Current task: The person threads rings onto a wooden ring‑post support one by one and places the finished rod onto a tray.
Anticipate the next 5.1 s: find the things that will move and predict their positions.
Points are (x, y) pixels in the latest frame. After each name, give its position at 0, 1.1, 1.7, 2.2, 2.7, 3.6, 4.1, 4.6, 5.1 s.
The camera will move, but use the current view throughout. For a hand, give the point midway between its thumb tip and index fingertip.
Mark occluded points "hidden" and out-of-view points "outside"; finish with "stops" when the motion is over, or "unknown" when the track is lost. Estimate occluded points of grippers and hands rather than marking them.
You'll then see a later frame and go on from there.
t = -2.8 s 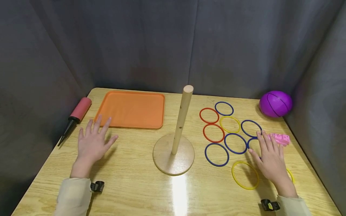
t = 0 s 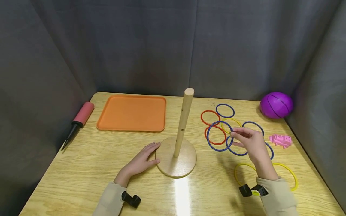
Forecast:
blue plastic ring: (220, 136) (195, 101) (186, 130) (182, 143) (178, 154) stops
right hand: (227, 130) (210, 98) (197, 123) (192, 135) (187, 144) (188, 143) (202, 135) (221, 138) (236, 145)

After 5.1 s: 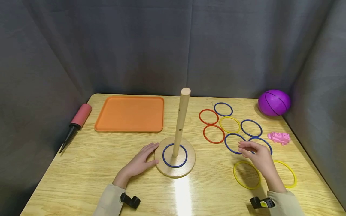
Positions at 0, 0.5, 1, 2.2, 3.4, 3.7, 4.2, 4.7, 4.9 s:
yellow plastic ring: (247, 175) (247, 175) (248, 177) (234, 169) (200, 116) (190, 106) (190, 107) (186, 112) (184, 118)
right hand: (235, 144) (242, 155) (244, 161) (237, 155) (213, 107) (207, 100) (204, 103) (201, 108) (200, 113)

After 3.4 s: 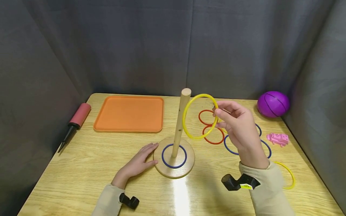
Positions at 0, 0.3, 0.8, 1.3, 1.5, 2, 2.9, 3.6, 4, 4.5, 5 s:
yellow plastic ring: (201, 116) (190, 106) (190, 107) (186, 112) (185, 118) (181, 134) (175, 154) stops
right hand: (213, 108) (207, 101) (204, 104) (201, 108) (200, 114) (192, 127) (183, 143) (182, 144) (184, 144) (190, 141) (209, 138)

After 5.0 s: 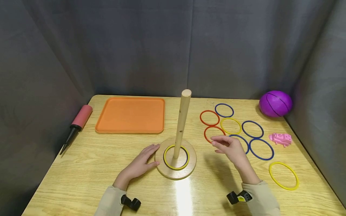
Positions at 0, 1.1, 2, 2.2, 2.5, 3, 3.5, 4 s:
yellow plastic ring: (284, 176) (284, 176) (283, 176) (280, 174) (281, 174) (271, 156) (250, 128) hidden
right hand: (210, 139) (270, 146) (280, 162) (280, 163) (281, 160) (272, 144) (255, 118) unknown

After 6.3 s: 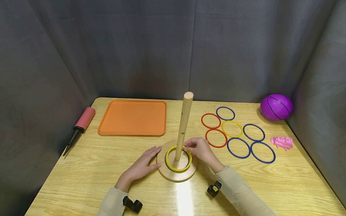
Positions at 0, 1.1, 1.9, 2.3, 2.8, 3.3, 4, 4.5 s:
blue plastic ring: (263, 152) (263, 152) (263, 152) (263, 153) (262, 155) (259, 144) (240, 119) (222, 109)

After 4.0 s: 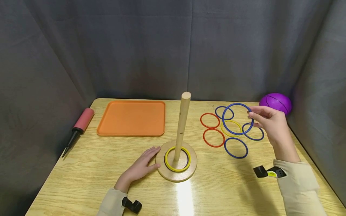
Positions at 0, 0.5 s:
blue plastic ring: (238, 119) (220, 109)
right hand: (244, 111) (229, 99)

